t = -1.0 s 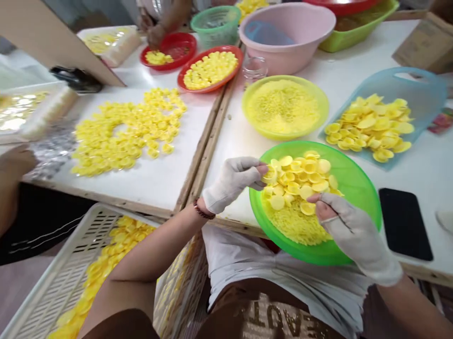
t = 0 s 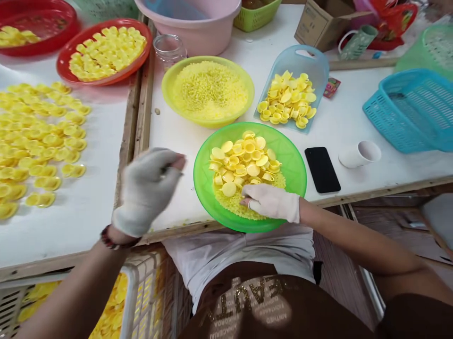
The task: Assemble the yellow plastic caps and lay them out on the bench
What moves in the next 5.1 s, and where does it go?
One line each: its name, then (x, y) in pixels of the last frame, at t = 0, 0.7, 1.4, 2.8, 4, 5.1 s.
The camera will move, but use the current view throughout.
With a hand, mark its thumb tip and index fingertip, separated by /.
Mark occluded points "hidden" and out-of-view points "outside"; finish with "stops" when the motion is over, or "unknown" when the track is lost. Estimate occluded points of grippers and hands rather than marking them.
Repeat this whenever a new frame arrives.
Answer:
yellow plastic cap: hidden (255, 179) (252, 175) (103, 152) stops
yellow plastic cap: hidden hidden hidden hidden (260, 177) (247, 170)
left hand: (177, 164)/(179, 163) (265, 180)/(255, 180) (255, 174)/(247, 175) unknown

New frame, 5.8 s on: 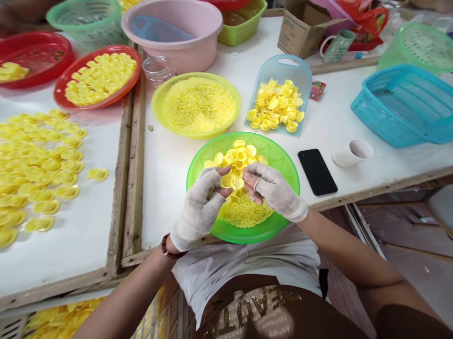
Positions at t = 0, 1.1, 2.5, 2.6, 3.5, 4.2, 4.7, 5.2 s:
yellow plastic cap: (228, 181) (85, 197) stops
yellow plastic cap: hidden hidden (245, 188) (245, 188) (207, 180) (142, 183) (104, 185) (104, 185)
handful of small yellow beads: hidden hidden hidden hidden hidden hidden (259, 179) (260, 167)
right hand: (239, 181)/(249, 179) (237, 210)/(242, 209) (254, 142)/(252, 160) (252, 143)/(251, 161) (243, 191)/(245, 197) (240, 212)/(244, 209) (249, 166)/(250, 174) (260, 133)/(252, 149)

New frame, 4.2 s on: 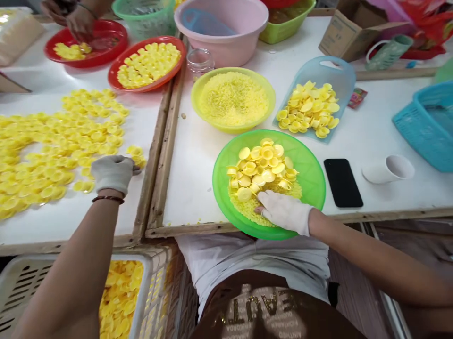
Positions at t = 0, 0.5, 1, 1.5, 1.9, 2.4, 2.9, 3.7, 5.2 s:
yellow plastic cap: (173, 164) (139, 161) stops
yellow plastic cap: hidden hidden (267, 183) (266, 184) (264, 185) (190, 174) (234, 187) hidden (104, 177)
handful of small yellow beads: hidden (287, 178) (296, 165) hidden hidden hidden hidden hidden hidden
right hand: (259, 208)/(262, 206) (279, 164)/(279, 171) (304, 131)/(290, 146) (305, 135)/(294, 154) (274, 171)/(274, 178) (270, 187)/(276, 196) (236, 190)/(232, 186) (271, 198)/(267, 200) (293, 138)/(289, 155)

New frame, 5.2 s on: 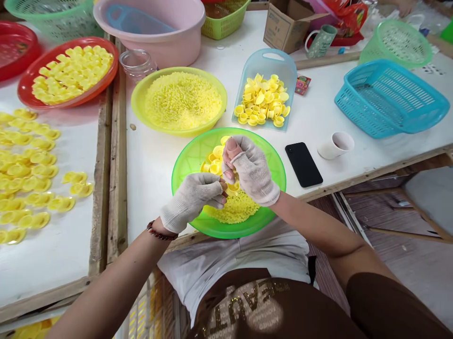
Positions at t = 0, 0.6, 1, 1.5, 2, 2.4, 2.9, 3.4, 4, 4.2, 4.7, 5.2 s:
yellow plastic cap: (231, 186) (231, 187) (228, 185) (97, 209) (27, 242) stops
yellow plastic cap: hidden hidden hidden hidden hidden hidden hidden (234, 179) (224, 180) (227, 183) (112, 199) (67, 228)
handful of small yellow beads: hidden hidden hidden hidden hidden hidden (246, 177) (245, 158) hidden hidden hidden hidden
left hand: (227, 189)/(226, 192) (227, 189)/(226, 190) (220, 187)/(220, 183) (82, 218)/(81, 220) (9, 251)/(12, 257) (173, 175)/(179, 173) (214, 170)/(214, 171) (235, 175)/(227, 179) (222, 173)/(216, 183) (225, 180)/(218, 188) (97, 201)/(102, 204) (43, 237)/(55, 237)
right hand: (224, 138)/(232, 154) (225, 162)/(228, 174) (232, 162)/(238, 170) (239, 201)/(236, 201) (229, 208)/(232, 202) (219, 194)/(229, 198) (233, 157)/(237, 169) (249, 121)/(246, 142) (241, 154)/(240, 165) (236, 186)/(230, 188) (235, 203)/(233, 203) (239, 203)/(236, 208)

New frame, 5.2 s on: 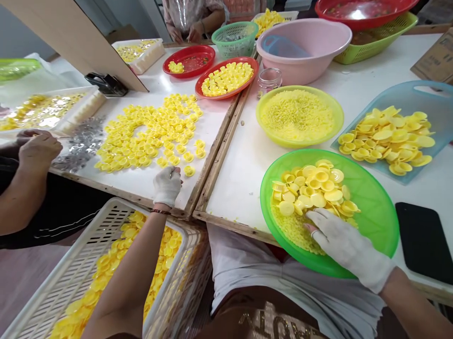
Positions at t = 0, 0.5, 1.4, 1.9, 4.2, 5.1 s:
yellow plastic cap: hidden hidden hidden (293, 193) hidden (183, 177)
left hand: (180, 169)/(182, 173) (187, 168)/(187, 171) (283, 183)/(284, 189) (309, 192)/(309, 189) unknown
right hand: (316, 227)/(306, 229) (307, 226)/(302, 220) (301, 227)/(304, 218) (347, 182)/(341, 195) (300, 221)/(303, 227) (389, 166)/(363, 183)

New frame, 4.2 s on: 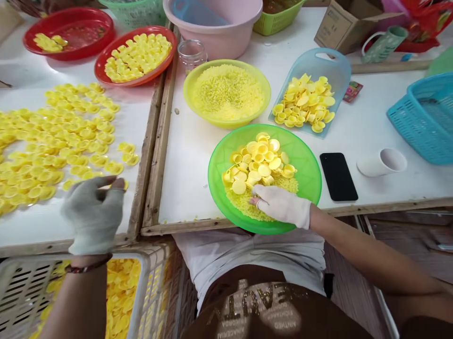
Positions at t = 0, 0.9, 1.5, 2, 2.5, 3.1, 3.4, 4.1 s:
yellow plastic cap: hidden (257, 185) (264, 188) (220, 187) (165, 202) (114, 217) stops
yellow plastic cap: hidden hidden hidden hidden hidden hidden (239, 176) (269, 182)
handful of small yellow beads: hidden (289, 167) (299, 164) hidden hidden (282, 177) (292, 171) hidden
right hand: (252, 200)/(256, 204) (296, 130)/(284, 151) (305, 131)/(294, 152) (265, 198)/(268, 204) (253, 208)/(257, 205) (273, 158)/(272, 168) (287, 142)/(284, 159) (305, 123)/(286, 145)

